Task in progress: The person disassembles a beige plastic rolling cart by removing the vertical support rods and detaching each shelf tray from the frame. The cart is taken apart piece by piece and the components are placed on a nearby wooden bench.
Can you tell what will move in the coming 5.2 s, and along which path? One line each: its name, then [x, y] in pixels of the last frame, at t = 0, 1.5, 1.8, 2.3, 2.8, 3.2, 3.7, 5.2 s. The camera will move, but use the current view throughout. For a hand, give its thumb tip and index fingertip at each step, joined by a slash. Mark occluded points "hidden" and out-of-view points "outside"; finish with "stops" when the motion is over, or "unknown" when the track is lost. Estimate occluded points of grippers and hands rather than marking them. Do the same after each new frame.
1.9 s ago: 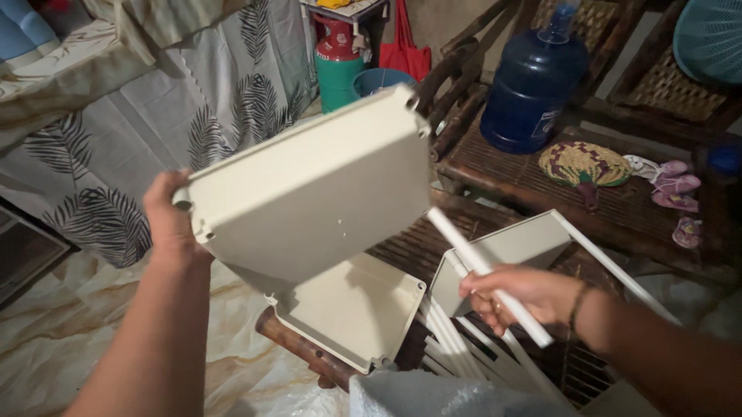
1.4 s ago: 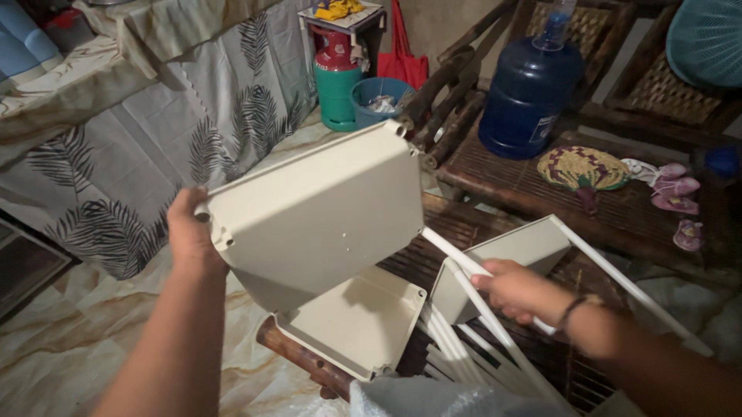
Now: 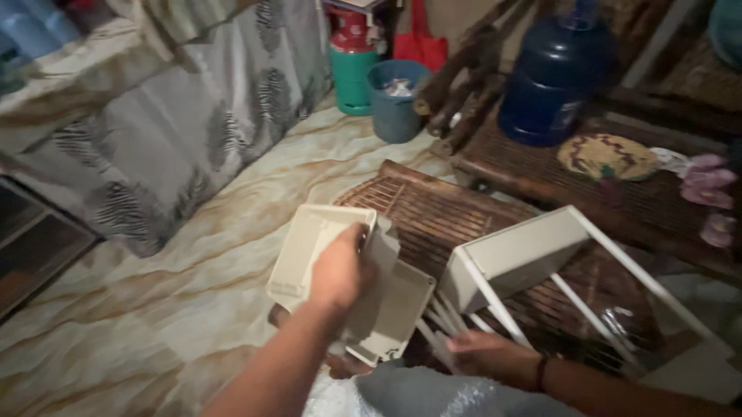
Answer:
beige shelf tray: [330, 266] [358, 285] [356, 284] [362, 285] [367, 288] [391, 274] [384, 280] [384, 280]
beige shelf tray: [514, 255] [514, 255] [514, 255] [514, 255] [514, 255] [549, 240] [521, 242] [653, 148]
beige bottom tray with wheels: [690, 376] hidden hidden hidden hidden hidden [658, 388] [650, 332]
white support rod: [643, 276] [643, 276] [643, 276] [643, 276] [643, 276] [643, 276] [644, 261] [670, 264]
white support rod: [499, 307] [499, 307] [499, 307] [499, 307] [499, 307] [499, 307] [510, 333] hidden
white support rod: [589, 313] [589, 313] [589, 313] [589, 313] [589, 313] [589, 313] [620, 281] [602, 263]
left hand: [368, 266]/[364, 233] [324, 400]/[321, 373] [326, 399]/[322, 368] outside/[351, 393] [371, 380]/[350, 334] [394, 341]/[364, 294] [449, 269]/[440, 278] [650, 163]/[588, 176]
right hand: [460, 345]/[461, 342] [420, 278]/[416, 285] [420, 271]/[427, 285] [413, 292]/[414, 298] [423, 292]/[427, 288] [477, 261]/[478, 245] [517, 325]/[520, 319] [592, 231]/[636, 243]

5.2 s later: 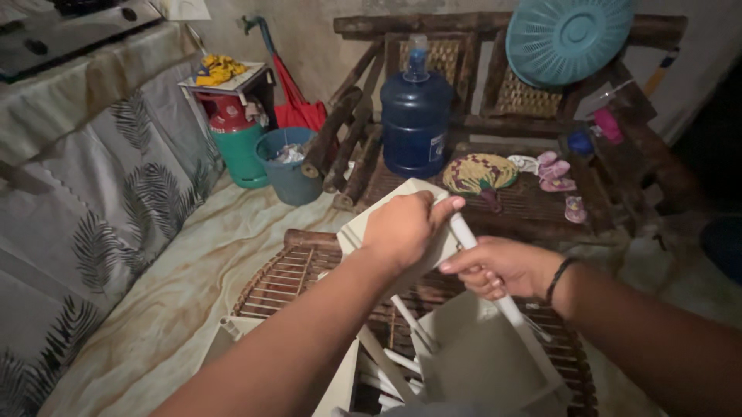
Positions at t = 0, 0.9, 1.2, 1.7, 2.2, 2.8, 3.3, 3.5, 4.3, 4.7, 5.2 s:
beige shelf tray: [397, 232] [387, 226] [382, 223] [370, 225] [381, 221] [365, 242] [377, 231] [365, 231] [366, 233] [374, 232] [382, 231]
beige bottom tray with wheels: [487, 353] [475, 326] [484, 303] [473, 297] [493, 289] [477, 289] [491, 320] [478, 284] stops
white support rod: [493, 284] [450, 227] [477, 228] [479, 210] [487, 201] [459, 201] [485, 223] [457, 240] hidden hidden hidden
white support rod: hidden hidden [390, 303] [421, 284] [427, 278] [437, 277] [421, 287] [446, 330] [467, 323] [468, 389] hidden
white support rod: [412, 322] [397, 300] [395, 309] [391, 324] [397, 316] [390, 345] [387, 338] [383, 340] [376, 334] [377, 333] [370, 345]
left hand: [458, 203]/[428, 217] [421, 165]/[404, 177] [418, 169]/[405, 176] [418, 227]/[392, 237] [411, 202]/[396, 223] [403, 211]/[390, 228] [401, 211]/[384, 229] [390, 197]/[373, 212] [397, 211]/[392, 216] [408, 203]/[401, 219] [410, 172]/[406, 184]
right hand: [446, 262]/[479, 264] [439, 239]/[458, 221] [396, 319]/[410, 306] [408, 299]/[418, 301] [420, 285]/[428, 285] [425, 283]/[429, 285] [424, 309]/[429, 312] [435, 336]/[444, 332] [432, 310]/[435, 308] [436, 379]/[422, 353] [405, 365]/[403, 323]

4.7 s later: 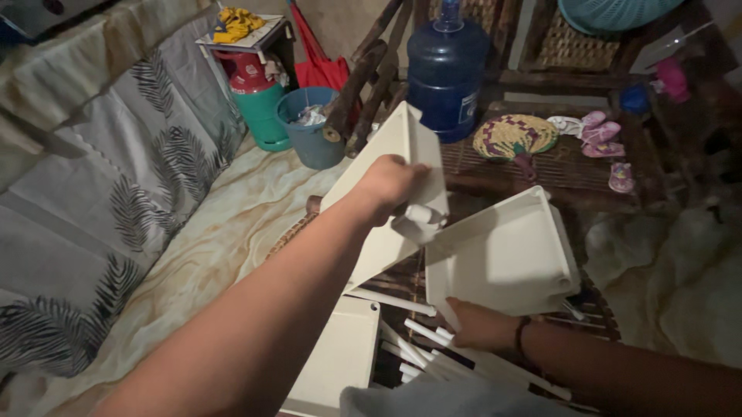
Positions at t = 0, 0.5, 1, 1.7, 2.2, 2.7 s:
beige shelf tray: [385, 197] [394, 198] [407, 225] [398, 196] [374, 180] [384, 181]
beige bottom tray with wheels: [501, 257] [500, 254] [536, 261] [524, 245] [523, 178] [524, 229]
white support rod: [392, 301] [385, 314] [399, 342] [442, 289] [482, 241] [479, 265]
left hand: [425, 166]/[418, 183] [427, 132]/[424, 146] [440, 80]/[452, 95] [425, 257]/[413, 247] [415, 220]/[398, 227] [420, 221]/[402, 227]
right hand: [456, 344]/[442, 319] [424, 331]/[422, 289] [392, 362]/[401, 355] [432, 295]/[438, 297] [441, 246]/[443, 250] [417, 271]/[448, 271]

